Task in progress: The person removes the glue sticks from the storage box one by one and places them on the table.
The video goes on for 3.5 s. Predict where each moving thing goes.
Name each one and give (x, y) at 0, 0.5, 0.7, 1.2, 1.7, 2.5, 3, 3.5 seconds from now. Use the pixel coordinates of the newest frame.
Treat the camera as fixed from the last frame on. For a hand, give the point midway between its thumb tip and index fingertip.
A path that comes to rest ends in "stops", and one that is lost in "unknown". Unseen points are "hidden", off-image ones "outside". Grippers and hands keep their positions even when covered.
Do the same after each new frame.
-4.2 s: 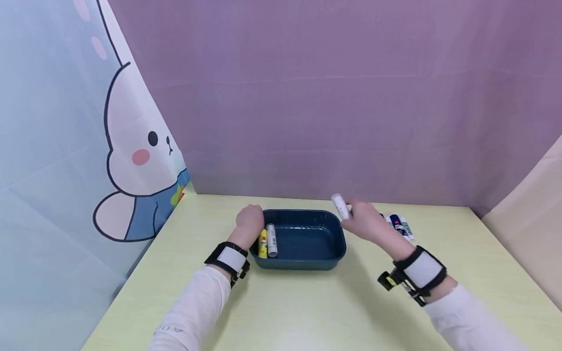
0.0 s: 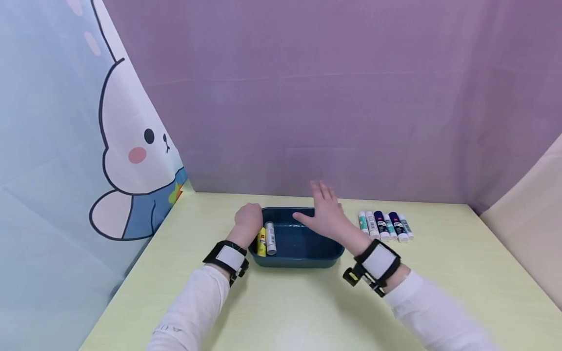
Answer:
white glue stick: (270, 238) (270, 238) (270, 238) (269, 234) (268, 231) (270, 230) (286, 216) (326, 203)
right hand: (302, 198) (273, 220) (271, 225) (267, 232) (266, 237) (267, 236) (283, 219) (325, 202)

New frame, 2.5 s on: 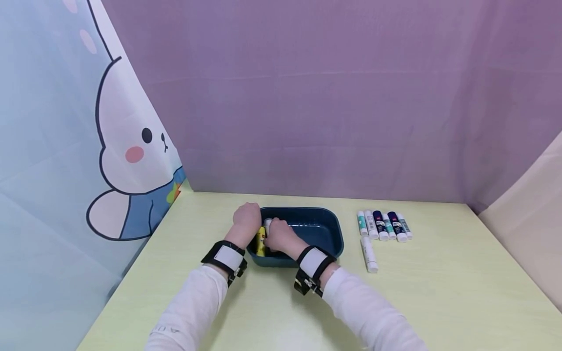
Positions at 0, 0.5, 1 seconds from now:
white glue stick: (269, 230) (284, 216) (324, 203)
right hand: (265, 235) (281, 219) (324, 202)

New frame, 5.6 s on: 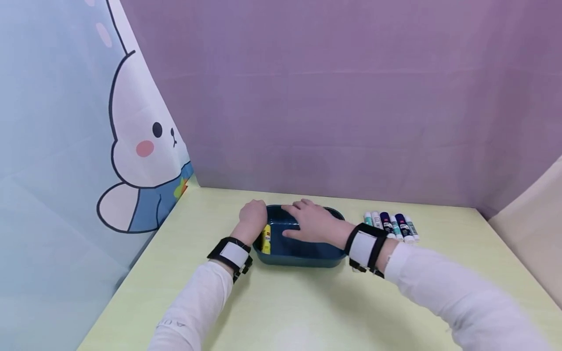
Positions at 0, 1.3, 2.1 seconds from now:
yellow glue stick: (266, 239) (266, 244) (279, 238)
right hand: (281, 220) (261, 238) (273, 238)

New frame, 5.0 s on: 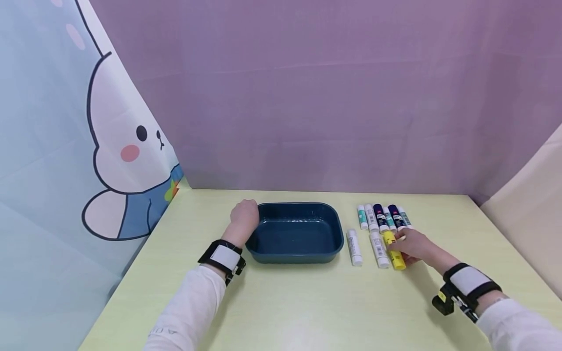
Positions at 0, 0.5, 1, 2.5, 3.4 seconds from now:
left hand: (251, 214) (251, 214) (250, 215) (258, 240) (261, 256)
right hand: (391, 246) (391, 246) (392, 246) (301, 244) (283, 254)

